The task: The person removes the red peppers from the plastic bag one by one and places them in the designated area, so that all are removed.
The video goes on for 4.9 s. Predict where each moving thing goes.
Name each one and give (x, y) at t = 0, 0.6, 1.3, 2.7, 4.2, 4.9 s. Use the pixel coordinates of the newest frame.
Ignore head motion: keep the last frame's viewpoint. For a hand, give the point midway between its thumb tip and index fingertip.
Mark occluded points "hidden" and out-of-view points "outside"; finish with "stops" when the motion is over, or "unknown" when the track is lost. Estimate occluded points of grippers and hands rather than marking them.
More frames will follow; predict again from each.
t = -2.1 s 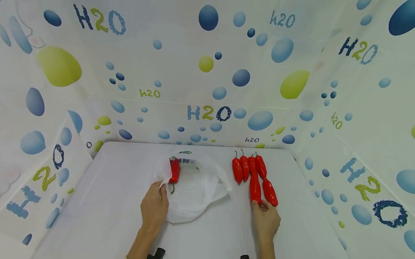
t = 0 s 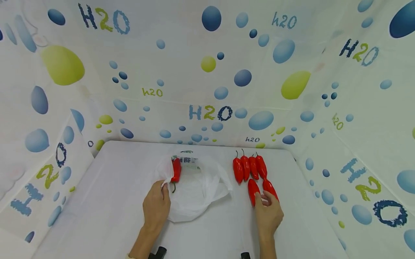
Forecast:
right hand: (256, 191) (236, 176) (208, 174) (177, 172) (170, 180) (173, 177)

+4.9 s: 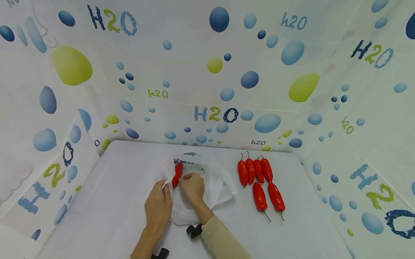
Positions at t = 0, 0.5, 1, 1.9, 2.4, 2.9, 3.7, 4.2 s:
slender red pepper with curved stem: (178, 173) (177, 172) (177, 173) (184, 173) (188, 172) (192, 173) (199, 173) (206, 175)
right hand: (177, 178) (172, 181) (173, 180) (181, 177) (184, 176) (188, 176) (196, 178) (202, 181)

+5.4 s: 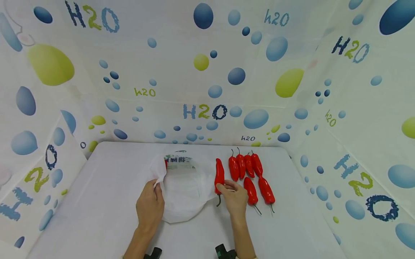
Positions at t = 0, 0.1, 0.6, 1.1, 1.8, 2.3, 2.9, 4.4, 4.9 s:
slender red pepper with curved stem: (220, 176) (222, 177) (231, 181) (237, 185) (243, 189) (244, 191) (245, 192) (247, 196) (247, 196)
right hand: (216, 182) (218, 182) (228, 186) (234, 192) (240, 197) (242, 198) (244, 198) (215, 176) (187, 177)

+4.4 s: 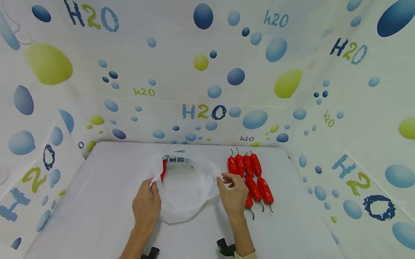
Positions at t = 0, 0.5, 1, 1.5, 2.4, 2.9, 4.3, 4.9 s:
plump red pepper: (163, 169) (163, 169) (163, 169) (163, 169) (161, 172) (162, 172) (167, 174) (169, 175)
right hand: (215, 176) (186, 177) (171, 179) (162, 178) (159, 179) (159, 181) (164, 182) (166, 184)

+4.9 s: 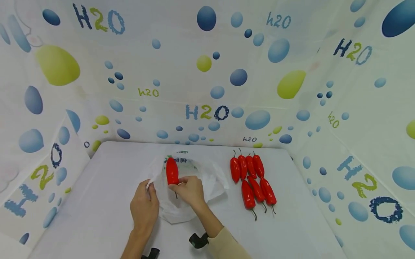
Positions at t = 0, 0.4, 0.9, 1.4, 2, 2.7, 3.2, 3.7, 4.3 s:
plump red pepper: (172, 172) (175, 170) (179, 169) (186, 168) (198, 168) (208, 169) (217, 171) (227, 175) (237, 186)
right hand: (169, 183) (172, 182) (176, 181) (182, 181) (193, 181) (203, 181) (211, 184) (221, 187) (232, 198)

